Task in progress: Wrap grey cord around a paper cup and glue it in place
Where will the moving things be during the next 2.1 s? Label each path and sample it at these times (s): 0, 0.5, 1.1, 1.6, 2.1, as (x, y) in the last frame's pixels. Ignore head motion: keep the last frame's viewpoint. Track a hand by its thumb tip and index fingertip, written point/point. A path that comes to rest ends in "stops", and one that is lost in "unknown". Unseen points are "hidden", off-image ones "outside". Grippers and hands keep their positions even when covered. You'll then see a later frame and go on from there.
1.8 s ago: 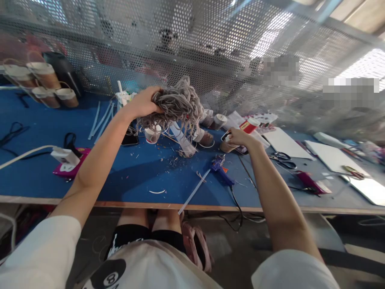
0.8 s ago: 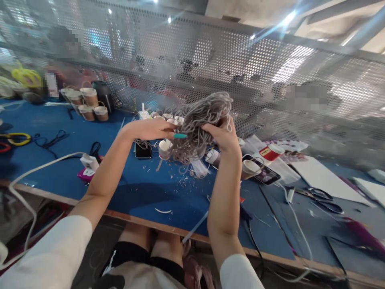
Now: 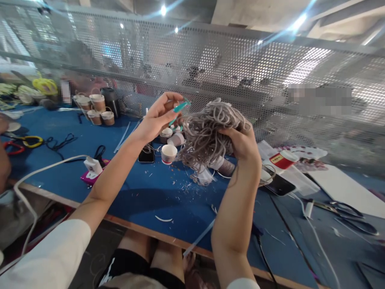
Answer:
tangled grey cord bundle: (211, 132) (215, 133) (210, 133) (221, 135) (213, 126)
left hand: (180, 107)/(182, 101) (180, 108)/(173, 91) (185, 111)/(181, 106) (130, 86)/(143, 82) (188, 136)/(183, 129)
right hand: (217, 126)/(216, 113) (221, 126)/(218, 119) (218, 125)/(220, 123) (229, 133)/(238, 130) (219, 124)/(223, 123)

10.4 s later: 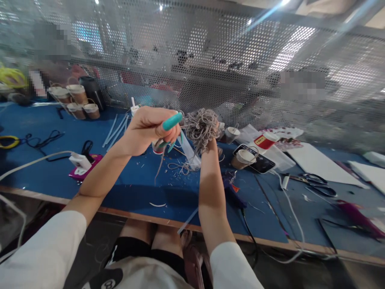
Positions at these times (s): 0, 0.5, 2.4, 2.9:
tangled grey cord bundle: (202, 128) (207, 120) (198, 113) (171, 103)
left hand: (177, 124)/(167, 144) (166, 127)/(159, 131) (181, 122)/(186, 109) (170, 104)/(163, 96)

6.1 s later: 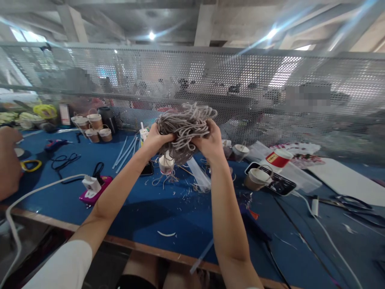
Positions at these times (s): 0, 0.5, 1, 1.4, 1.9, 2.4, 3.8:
tangled grey cord bundle: (183, 130) (175, 126) (174, 132) (184, 133) (194, 132) (220, 123) (252, 135)
left hand: (180, 134)/(175, 125) (168, 127)/(168, 123) (178, 132)/(173, 129) (178, 133)/(177, 131) (174, 130)/(168, 132) (151, 118)/(144, 119) (127, 105)/(126, 111)
right hand: (185, 134)/(192, 124) (183, 129)/(195, 107) (179, 132)/(182, 116) (195, 122)/(204, 114) (216, 132)/(213, 132) (247, 126)/(246, 120) (279, 148)/(284, 140)

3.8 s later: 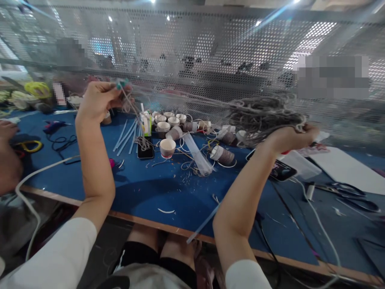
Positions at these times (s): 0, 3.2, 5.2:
left hand: (126, 81)/(125, 88) (143, 123)/(163, 129) (153, 124)/(162, 116)

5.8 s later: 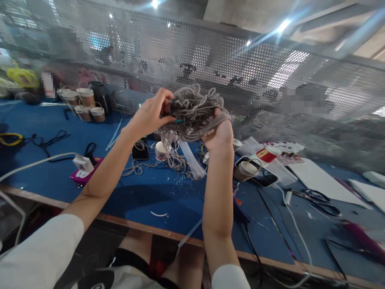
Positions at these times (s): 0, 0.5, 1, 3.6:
tangled grey cord bundle: (194, 111) (199, 120) (201, 120) hidden
left hand: (177, 119)/(174, 101) (156, 87)/(152, 78) (185, 128)/(180, 110) unknown

